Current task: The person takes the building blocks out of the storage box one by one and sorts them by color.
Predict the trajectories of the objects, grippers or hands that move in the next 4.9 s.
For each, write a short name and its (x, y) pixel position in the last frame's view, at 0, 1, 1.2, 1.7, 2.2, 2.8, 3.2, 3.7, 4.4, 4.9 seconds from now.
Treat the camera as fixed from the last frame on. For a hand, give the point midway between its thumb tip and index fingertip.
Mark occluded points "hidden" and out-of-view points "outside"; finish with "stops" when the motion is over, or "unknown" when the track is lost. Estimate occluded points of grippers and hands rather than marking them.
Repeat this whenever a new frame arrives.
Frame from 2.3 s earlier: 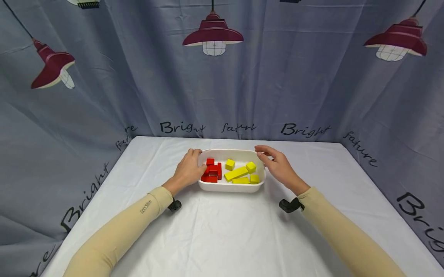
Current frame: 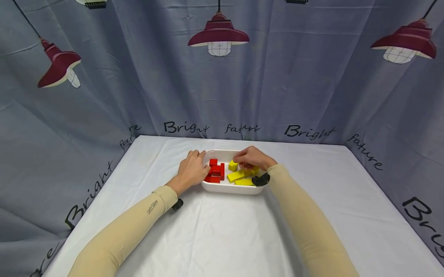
yellow cube block: (233, 165) (234, 166) (234, 166) (234, 166) (235, 164) (241, 156) (251, 148) (264, 147) (271, 156) (270, 156)
right hand: (239, 161) (239, 167) (240, 167) (240, 167) (241, 164) (249, 155) (259, 147) (272, 146) (278, 153) (277, 155)

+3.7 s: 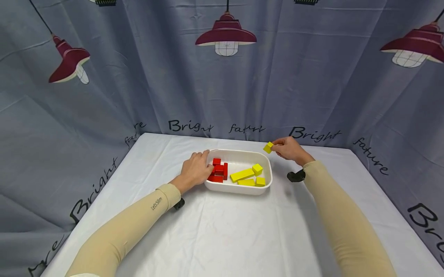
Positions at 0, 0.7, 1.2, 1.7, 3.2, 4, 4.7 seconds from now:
yellow cube block: (268, 148) (275, 157) stops
right hand: (277, 147) (282, 155) (281, 156) (283, 155) (281, 153) (274, 150) (263, 151)

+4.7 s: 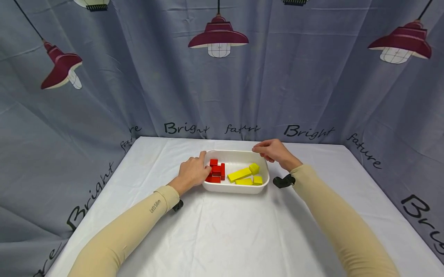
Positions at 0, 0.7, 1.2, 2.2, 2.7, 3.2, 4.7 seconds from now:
yellow cube block: (254, 168) (254, 168) (254, 168) (249, 167) (245, 165) (244, 165) (247, 161)
right hand: (259, 150) (255, 157) (258, 164) (256, 164) (252, 167) (250, 168) (253, 163)

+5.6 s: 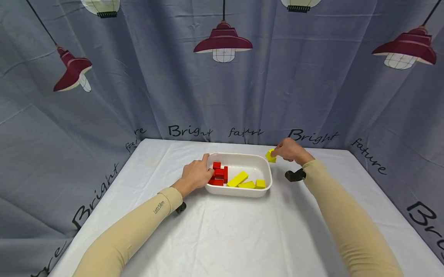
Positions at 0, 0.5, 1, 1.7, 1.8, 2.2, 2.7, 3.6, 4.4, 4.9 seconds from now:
yellow cube block: (271, 155) (281, 156) (285, 159) (282, 160) (282, 160) (280, 158) stops
right hand: (278, 156) (288, 156) (292, 159) (289, 160) (289, 160) (288, 157) (289, 157) (283, 157) (275, 163) (268, 167)

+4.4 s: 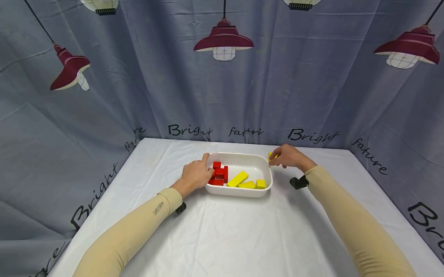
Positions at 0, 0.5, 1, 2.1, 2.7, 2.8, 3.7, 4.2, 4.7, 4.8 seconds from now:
yellow cube block: (261, 184) (261, 184) (261, 184) (261, 185) (255, 181) (253, 179) (245, 169) stops
right hand: (275, 163) (268, 167) (264, 174) (263, 184) (259, 180) (258, 179) (254, 170) stops

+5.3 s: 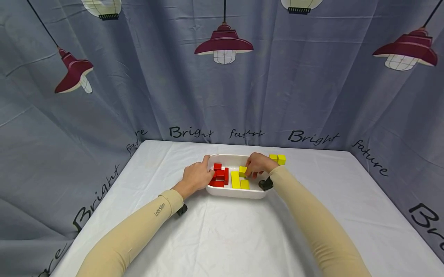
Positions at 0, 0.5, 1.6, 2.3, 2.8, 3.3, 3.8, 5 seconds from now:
yellow cube block: (243, 172) (243, 172) (246, 165) (256, 159) (264, 157) (274, 155) (286, 154) (293, 161)
right hand: (251, 173) (251, 174) (254, 167) (264, 161) (272, 159) (282, 157) (293, 154) (302, 162)

